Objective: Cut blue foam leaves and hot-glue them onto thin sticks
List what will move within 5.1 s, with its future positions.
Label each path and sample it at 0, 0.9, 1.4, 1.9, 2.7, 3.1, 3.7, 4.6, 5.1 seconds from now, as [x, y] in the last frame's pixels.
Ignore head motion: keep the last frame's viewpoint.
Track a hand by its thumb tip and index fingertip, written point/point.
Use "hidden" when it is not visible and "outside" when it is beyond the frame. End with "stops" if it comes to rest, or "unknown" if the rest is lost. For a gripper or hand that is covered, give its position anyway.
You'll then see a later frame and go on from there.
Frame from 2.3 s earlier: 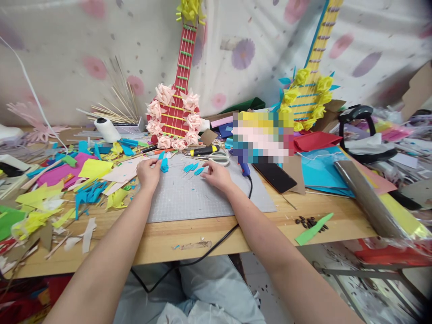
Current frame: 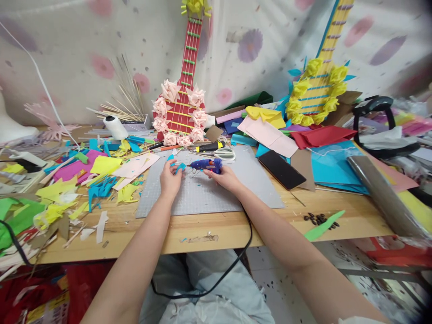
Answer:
blue hot glue gun: [208, 166] [204, 167] [205, 166] [206, 166] [253, 149] [249, 154] [245, 155] stops
blue foam leaf: [182, 167] [184, 167] [184, 167] [185, 167] [179, 163] [169, 163] stops
left hand: [183, 168]/[178, 161] [185, 169]/[174, 165] [185, 169]/[175, 165] [185, 170]/[176, 165] [179, 166]/[167, 163] [169, 166]/[157, 164] stops
right hand: [204, 171]/[205, 173] [200, 173]/[201, 171] [201, 172]/[203, 172] [201, 171]/[203, 172] [246, 150]/[247, 157] [247, 149]/[260, 145] [187, 161]/[187, 163] [188, 161]/[189, 163] [196, 156]/[193, 156]

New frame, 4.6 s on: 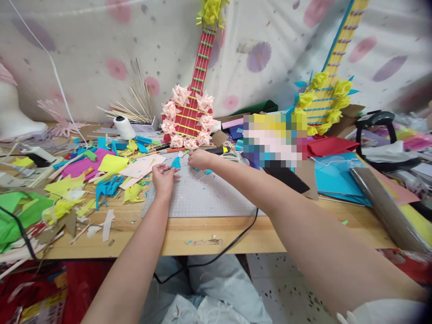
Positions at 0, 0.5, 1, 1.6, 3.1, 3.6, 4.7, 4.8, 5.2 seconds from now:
blue foam leaf: [175, 164] [176, 164] [187, 170] [192, 176] [190, 175] [190, 175] [188, 174] [188, 173] [192, 160]
thin wooden stick: hidden [189, 152] [201, 169] [200, 174] [197, 173] [197, 173] [195, 174] [195, 173] [198, 167]
left hand: [175, 168]/[164, 166] [176, 169]/[165, 167] [186, 172]/[180, 166] [191, 177]/[186, 170] [190, 172]/[187, 167] [190, 171]/[187, 167] [188, 167]/[185, 164] [187, 167]/[184, 164] [196, 169]/[187, 165]
right hand: [194, 164]/[194, 166] [202, 159]/[199, 159] [210, 168]/[206, 168] [207, 175]/[203, 176] [202, 173]/[199, 175] [201, 173]/[198, 175] [201, 175]/[198, 176] [201, 175]/[198, 176] [202, 170]/[199, 169]

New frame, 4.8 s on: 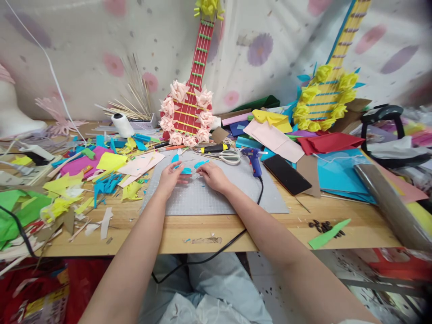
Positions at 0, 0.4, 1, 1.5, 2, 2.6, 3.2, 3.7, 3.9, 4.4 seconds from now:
blue foam leaf: [186, 171] [190, 157] [189, 154] [192, 155] [185, 157] [176, 159] stops
thin wooden stick: [194, 171] [197, 165] [194, 162] [186, 159] [179, 157] [171, 155] hidden hidden hidden hidden
thin wooden stick: hidden hidden hidden hidden hidden hidden hidden hidden [168, 152] [160, 160]
left hand: [185, 165]/[182, 161] [195, 167]/[186, 162] [197, 162]/[187, 162] [186, 165]/[184, 155] [185, 166]/[188, 157] [169, 156]/[169, 150] [182, 161]/[185, 157] [182, 155]/[182, 148] [175, 155]/[167, 147] [157, 163]/[154, 161]
right hand: [199, 172]/[196, 174] [201, 168]/[198, 167] [205, 168]/[205, 162] [218, 164]/[218, 159] [217, 166]/[215, 163] [218, 167]/[215, 164] [217, 167]/[215, 168] [217, 167]/[215, 168] [214, 166]/[212, 166] [177, 161]/[175, 154]

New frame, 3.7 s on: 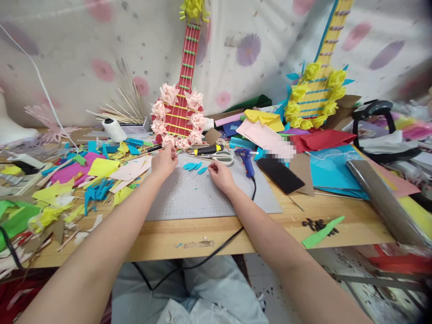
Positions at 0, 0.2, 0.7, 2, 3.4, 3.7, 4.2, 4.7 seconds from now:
blue hot glue gun: [246, 158] [246, 158] [246, 158] [246, 158] [223, 150] [195, 165] stops
thin wooden stick: hidden [159, 156] [152, 165] [151, 171] [168, 171] stops
left hand: [175, 159]/[175, 152] [167, 159]/[159, 151] [148, 167]/[146, 166] [147, 171]/[150, 167] [167, 173]/[169, 173] stops
right hand: [210, 169]/[208, 170] [207, 169]/[204, 168] [170, 164]/[168, 158] [175, 175]/[178, 171] [218, 157]/[220, 160] [191, 171]/[194, 175] [189, 173]/[191, 175] [189, 173]/[190, 173]

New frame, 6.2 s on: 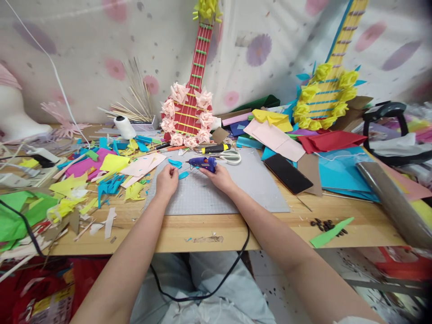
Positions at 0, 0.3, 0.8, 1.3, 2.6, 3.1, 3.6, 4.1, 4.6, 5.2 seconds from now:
blue hot glue gun: [205, 163] [225, 154] [253, 152] [255, 153] [255, 158] stops
blue foam leaf: [183, 176] [183, 176] [183, 176] [184, 174] [204, 159] [209, 161] [204, 164] stops
thin wooden stick: [180, 167] [174, 169] [170, 167] hidden [174, 162] [193, 168] [196, 170] stops
left hand: [177, 170]/[178, 171] [175, 168]/[175, 170] [172, 168]/[171, 169] [183, 177]/[177, 177] [176, 162]/[176, 164] [194, 168]/[194, 168] [195, 173]/[195, 175] stops
right hand: [200, 169]/[201, 167] [221, 158]/[222, 160] [247, 155]/[253, 157] [251, 158]/[257, 154] [205, 159]/[207, 159] [209, 164]/[210, 161] [201, 168]/[203, 166] stops

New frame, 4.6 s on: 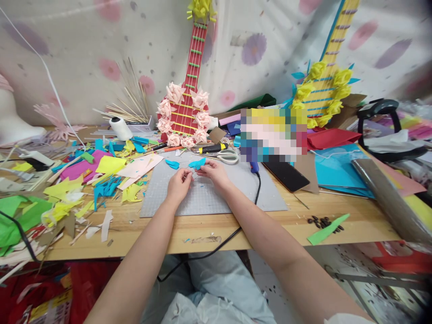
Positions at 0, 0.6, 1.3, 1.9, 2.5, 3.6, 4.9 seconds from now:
blue foam leaf: [200, 163] [201, 163] [200, 163] [193, 161] hidden [188, 172] [188, 172]
left hand: [192, 174]/[192, 175] [192, 174]/[192, 176] [192, 174]/[192, 177] [189, 171]/[189, 173] [186, 171]/[186, 171] [173, 171]/[174, 170] [176, 162]/[173, 160]
right hand: [199, 167]/[200, 165] [201, 167]/[201, 164] [199, 168]/[200, 166] [211, 160]/[211, 155] [221, 161]/[220, 157] [220, 162]/[218, 158] [252, 162]/[264, 167]

